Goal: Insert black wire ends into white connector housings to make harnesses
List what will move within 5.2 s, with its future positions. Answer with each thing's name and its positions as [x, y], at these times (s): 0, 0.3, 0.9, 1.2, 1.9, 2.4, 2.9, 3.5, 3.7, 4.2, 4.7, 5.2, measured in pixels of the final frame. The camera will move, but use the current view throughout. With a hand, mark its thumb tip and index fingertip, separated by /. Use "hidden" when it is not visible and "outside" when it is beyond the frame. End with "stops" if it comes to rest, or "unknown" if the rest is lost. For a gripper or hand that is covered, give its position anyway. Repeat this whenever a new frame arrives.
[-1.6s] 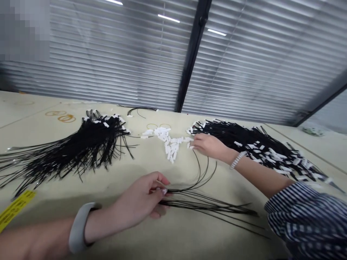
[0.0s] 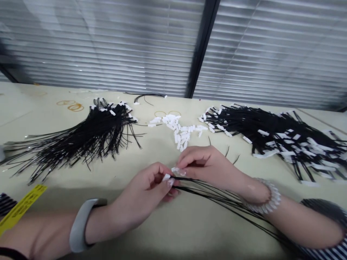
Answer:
black wire harness bundle: [211, 193] [210, 192] [200, 190] [197, 190] [203, 193] [201, 192] [210, 193] [215, 196] [213, 201] [213, 204] [230, 211] [180, 187]
white connector housing: [175, 170] [174, 167] [175, 165] [169, 171] [180, 161] [169, 173] [168, 172] [167, 170] [166, 168] [163, 164] [167, 170] [168, 167]
left hand: [177, 179]/[174, 182] [177, 178]/[173, 182] [173, 181]/[173, 184] [174, 178]/[172, 179] [175, 178]/[171, 180] [175, 179]/[171, 180] [172, 179]/[167, 184] [169, 175]/[166, 182] [169, 173]/[166, 181] [169, 171]/[164, 179] [170, 175]/[166, 182] [170, 175]/[167, 183]
right hand: [180, 173]/[179, 172] [171, 171]/[171, 164] [175, 159]/[172, 155] [171, 166]/[171, 164] [178, 166]/[175, 162] [172, 170]/[167, 170] [180, 176]/[179, 178] [183, 176]/[195, 188] [186, 173]/[200, 184] [187, 182]/[196, 193] [185, 179]/[194, 193] [190, 177]/[191, 184]

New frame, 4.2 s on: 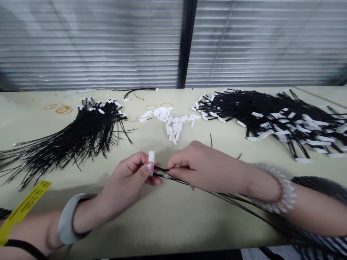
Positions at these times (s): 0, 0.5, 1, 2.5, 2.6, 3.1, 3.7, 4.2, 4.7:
black wire harness bundle: [202, 190] [218, 195] [169, 177] [195, 188] [196, 188] [196, 179] [179, 167] [179, 184] [181, 185]
white connector housing: [151, 157] [154, 162] [156, 159] [156, 157] [158, 158] [154, 155] [146, 150] [156, 160] [157, 161]
left hand: [157, 163]/[154, 171] [158, 167]/[155, 174] [159, 166]/[156, 175] [161, 165]/[156, 175] [162, 165]/[157, 176] [157, 161]/[154, 172] [150, 155]/[151, 164] [160, 167]/[155, 178] [161, 169]/[155, 180]
right hand: [174, 171]/[184, 182] [172, 169]/[181, 181] [178, 166]/[180, 173] [180, 161]/[176, 164] [182, 161]/[179, 165] [198, 115]/[192, 113] [183, 144]/[176, 138] [174, 157]/[162, 147] [172, 159]/[165, 149]

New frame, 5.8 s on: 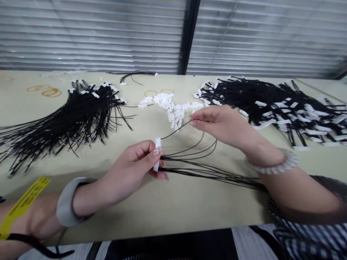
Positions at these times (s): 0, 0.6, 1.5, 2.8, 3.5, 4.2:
black wire harness bundle: [198, 165] [189, 156] [195, 154] [190, 169] [189, 171] [197, 167]
white connector housing: [158, 143] [154, 138] [157, 140] [164, 153] [164, 154] [162, 148]
left hand: [164, 150]/[160, 160] [160, 145]/[159, 155] [161, 147]/[160, 157] [168, 160]/[162, 171] [168, 163]/[164, 174] [167, 156]/[163, 167]
right hand: [193, 124]/[192, 120] [187, 144]/[195, 150] [235, 104]/[255, 49] [181, 146]/[188, 160] [178, 147]/[183, 159] [198, 144]/[195, 126]

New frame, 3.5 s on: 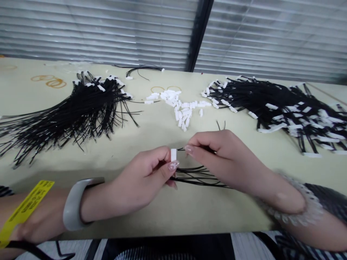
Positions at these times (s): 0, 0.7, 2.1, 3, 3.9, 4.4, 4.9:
black wire harness bundle: [201, 174] [208, 170] [206, 152] [203, 148] [208, 146] [204, 164] [205, 170]
white connector housing: [173, 155] [172, 148] [161, 137] [156, 136] [155, 133] [167, 143] [171, 147]
left hand: [178, 164]/[173, 175] [177, 156]/[172, 168] [170, 145]/[169, 154] [168, 141]/[171, 147] [166, 140]/[168, 146] [176, 149]/[176, 160] [179, 154]/[180, 166]
right hand: [189, 148]/[194, 161] [208, 145]/[206, 126] [216, 119]/[210, 124] [204, 142]/[196, 143] [305, 80]/[317, 44] [205, 143]/[202, 150] [203, 145]/[199, 153]

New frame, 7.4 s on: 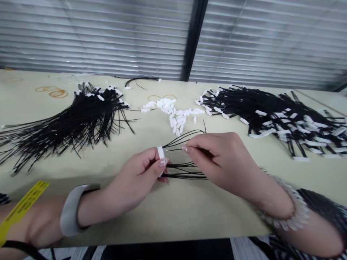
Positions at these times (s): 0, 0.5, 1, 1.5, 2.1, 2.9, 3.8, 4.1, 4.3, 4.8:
black wire harness bundle: [192, 166] [189, 168] [191, 171] [192, 179] [195, 159] [186, 151] [194, 173] [195, 182] [196, 184] [194, 188]
white connector housing: [160, 152] [161, 155] [163, 158] [164, 161] [151, 143] [147, 141] [159, 155] [163, 160] stops
left hand: [169, 159]/[169, 169] [170, 162]/[169, 174] [170, 167]/[169, 177] [171, 168]/[166, 181] [159, 149]/[162, 159] [156, 145]/[160, 153] [168, 162]/[169, 174] [171, 168]/[169, 182] stops
right hand: [190, 149]/[190, 158] [187, 148]/[199, 162] [186, 151]/[199, 164] [181, 154]/[184, 162] [213, 126]/[209, 131] [241, 111]/[256, 77] [196, 143]/[196, 152] [186, 152]/[186, 160] [183, 155]/[181, 163] [185, 158]/[185, 166]

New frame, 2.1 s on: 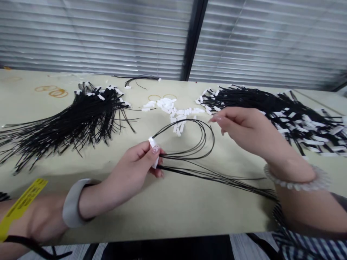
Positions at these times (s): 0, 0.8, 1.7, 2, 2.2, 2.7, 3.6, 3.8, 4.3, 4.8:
black wire harness bundle: [196, 157] [188, 149] [196, 171] [197, 180] [197, 182] [196, 186] [191, 153] [186, 150] [187, 143] [191, 160]
white connector housing: [152, 142] [149, 140] [161, 153] [165, 159] [165, 161] [167, 161] [150, 141] [149, 140] [148, 140] [159, 150]
left hand: [161, 148]/[163, 157] [157, 144]/[161, 152] [170, 161]/[171, 173] [172, 166]/[170, 180] [172, 167]/[170, 181] [174, 168]/[170, 182] [158, 146]/[160, 155] [158, 145]/[160, 153] [156, 144]/[159, 153] [168, 155]/[168, 165]
right hand: [213, 125]/[209, 130] [241, 110]/[257, 76] [197, 142]/[198, 151] [188, 150]/[187, 158] [184, 154]/[182, 162] [186, 157]/[186, 165] [207, 134]/[217, 142] [196, 153]/[197, 159] [274, 91]/[266, 83] [194, 144]/[190, 150]

